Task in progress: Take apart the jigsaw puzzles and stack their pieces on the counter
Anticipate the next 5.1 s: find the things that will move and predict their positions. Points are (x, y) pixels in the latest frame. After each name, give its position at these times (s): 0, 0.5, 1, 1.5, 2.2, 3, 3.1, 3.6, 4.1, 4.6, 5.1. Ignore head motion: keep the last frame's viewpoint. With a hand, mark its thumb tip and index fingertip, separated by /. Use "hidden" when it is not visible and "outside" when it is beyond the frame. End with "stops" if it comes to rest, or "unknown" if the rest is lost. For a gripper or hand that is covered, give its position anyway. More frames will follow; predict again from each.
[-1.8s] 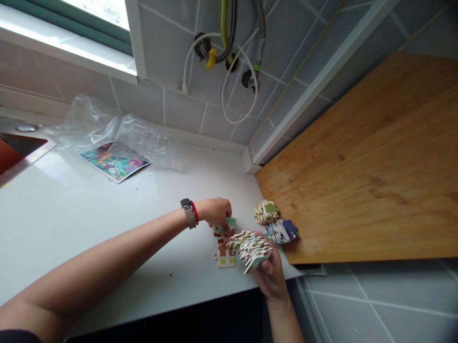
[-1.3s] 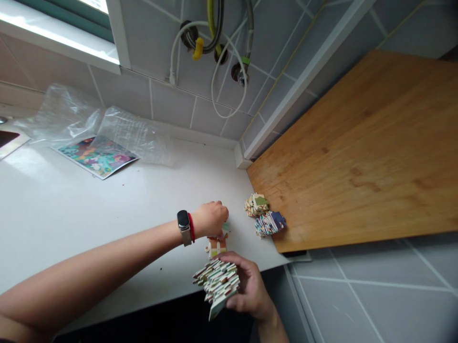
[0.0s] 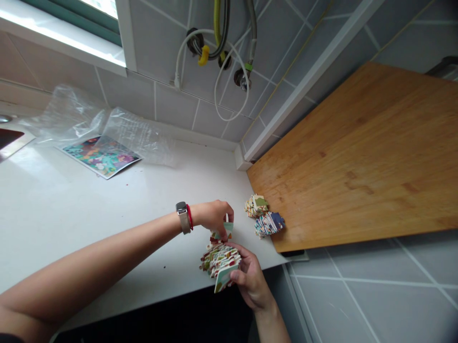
stack of puzzle pieces with pale teal and red top: (222, 263) (242, 269) (243, 262) (244, 256) (230, 203) (238, 211) (238, 212) (240, 213) (242, 216) (246, 218) (246, 221)
small bunch of pastel puzzle pieces: (223, 232) (220, 247) (216, 252) (223, 239) hidden hidden hidden hidden hidden hidden hidden
left hand: (223, 239)/(231, 226) (221, 251)/(226, 234) (221, 252)/(223, 235) (224, 243)/(229, 230) (226, 180)/(227, 179) (230, 199)/(235, 193) (226, 194)/(233, 193) (225, 192)/(230, 196) (236, 202)/(234, 200) (226, 232)/(240, 195) (224, 232)/(243, 201)
right hand: (234, 276)/(226, 244) (256, 278)/(247, 251) (256, 267)/(249, 249) (258, 260)/(252, 241) (230, 207)/(234, 195) (225, 224)/(239, 200) (223, 224)/(237, 200) (222, 226)/(239, 199) (218, 229)/(244, 198) (217, 230)/(236, 200) (219, 231)/(239, 198)

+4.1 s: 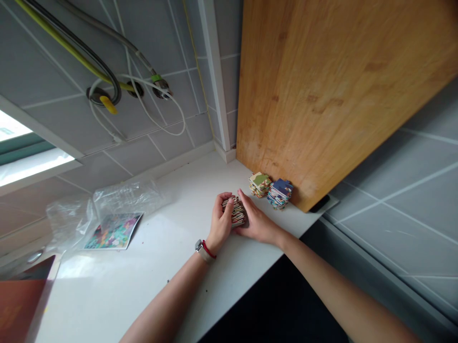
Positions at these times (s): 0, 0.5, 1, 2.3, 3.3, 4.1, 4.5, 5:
stack of puzzle pieces with pale teal and red top: (235, 212) (235, 213) (236, 214) hidden (238, 159) stops
left hand: (232, 199)/(232, 197) (236, 231)/(233, 190) (237, 231)/(238, 193) unknown
right hand: (234, 229)/(239, 188) (233, 232)/(233, 195) (236, 232)/(234, 192) (240, 218)/(238, 195) (240, 218)/(234, 203) (240, 218)/(234, 207) (240, 217)/(234, 211) (236, 218)/(233, 214)

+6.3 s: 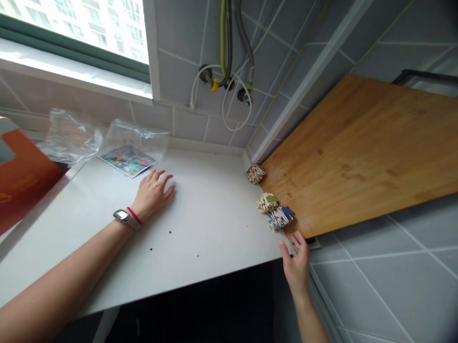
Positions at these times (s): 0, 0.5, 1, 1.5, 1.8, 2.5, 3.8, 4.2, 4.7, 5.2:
stack of puzzle pieces with dark blue top: (281, 218) (281, 218) (280, 218) (281, 218) (281, 217) (281, 218) (266, 219) (226, 206) (204, 193) (205, 194)
left hand: (175, 188)/(174, 179) (183, 196)/(186, 190) (205, 203)/(207, 197) (287, 212)/(281, 215) (292, 215)/(284, 218) (295, 217)/(281, 220) (282, 218)/(272, 222) (238, 202)/(231, 207) (209, 187)/(204, 196) (212, 189)/(207, 198)
right hand: (281, 240)/(294, 230) (272, 231)/(294, 224) (273, 230)/(292, 221) (275, 231)/(283, 225) (276, 231)/(282, 225) (279, 234)/(285, 224) (267, 235)/(269, 224) (229, 220)/(231, 212) (208, 206)/(212, 197) (207, 193)/(205, 192)

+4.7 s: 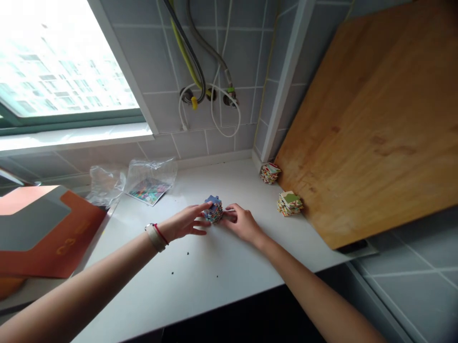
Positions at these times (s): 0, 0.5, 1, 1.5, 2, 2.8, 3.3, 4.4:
stack of puzzle pieces with dark blue top: (213, 209) (213, 209) (214, 210) (216, 213) (222, 217) (230, 201) (234, 196) (239, 191)
yellow and teal puzzle piece: hidden hidden hidden hidden hidden hidden (216, 206) (246, 232)
left hand: (213, 203)/(213, 211) (215, 204)/(217, 213) (218, 207)/(215, 214) (221, 215)/(218, 216) (226, 220)/(219, 208) (219, 201)/(218, 196) (216, 198)/(219, 202) (246, 224)/(247, 224)
right hand: (220, 221)/(224, 210) (212, 209)/(214, 207) (214, 213)/(214, 213) (219, 220)/(216, 213) (220, 229)/(218, 215) (233, 204)/(227, 196) (238, 200)/(234, 189) (243, 193)/(242, 188)

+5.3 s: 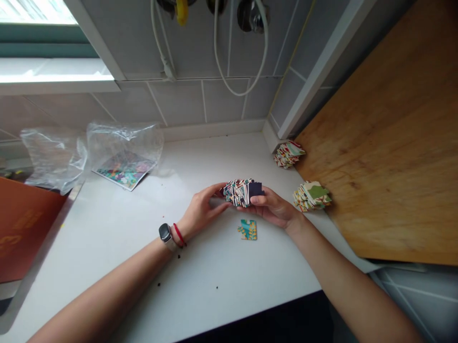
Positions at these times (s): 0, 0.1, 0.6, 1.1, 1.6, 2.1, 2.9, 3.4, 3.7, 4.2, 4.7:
stack of puzzle pieces with dark blue top: (243, 193) (242, 193) (245, 185) (253, 178) (250, 182) (256, 175) stops
yellow and teal puzzle piece: (248, 230) (248, 230) (248, 230) (248, 230) (248, 230) (248, 230) (248, 230) (253, 235) (253, 237) (256, 240) (257, 235)
blue and green puzzle piece: hidden hidden (226, 189) (229, 196) (231, 207) (255, 215) stops
left hand: (230, 204)/(228, 185) (230, 204)/(228, 185) (223, 191)/(224, 189) (224, 192)/(224, 193) (231, 199)/(231, 199) (254, 204)/(254, 205) (259, 209)/(258, 207) (245, 244)/(256, 229) (249, 244)/(258, 233) (260, 251)/(263, 244) (253, 244)/(265, 238)
right hand: (250, 200)/(238, 186) (250, 200)/(238, 187) (254, 192)/(245, 182) (259, 185)/(254, 176) (254, 186)/(251, 178) (259, 182)/(257, 176) (263, 180)/(262, 174) (264, 180)/(262, 173) (265, 182)/(261, 174) (265, 183)/(259, 173) (268, 183)/(262, 170)

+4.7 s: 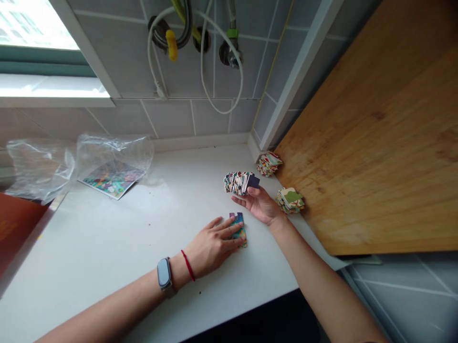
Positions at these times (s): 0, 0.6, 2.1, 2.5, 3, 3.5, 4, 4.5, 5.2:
stack of puzzle pieces with dark blue top: (240, 183) (238, 186) (234, 190) (239, 183) (239, 185) (238, 185) (238, 184) (240, 183) (248, 179)
purple puzzle piece: hidden hidden (211, 191) (209, 191) (211, 194) (213, 198) (214, 200) (217, 201) (226, 198)
left hand: (236, 247)/(247, 241) (225, 218)/(225, 216) (212, 196)/(211, 190) (209, 192)/(205, 191) (211, 192)/(208, 190) (213, 196)/(210, 195) (216, 198)/(211, 198) (218, 194)/(213, 198) (224, 193)/(223, 197)
right hand: (247, 189)/(243, 178) (246, 192)/(241, 179) (240, 198)/(233, 181) (245, 189)/(240, 181) (242, 190)/(238, 179) (241, 190)/(237, 177) (242, 189)/(236, 179) (243, 189)/(240, 182) (250, 183)/(246, 177)

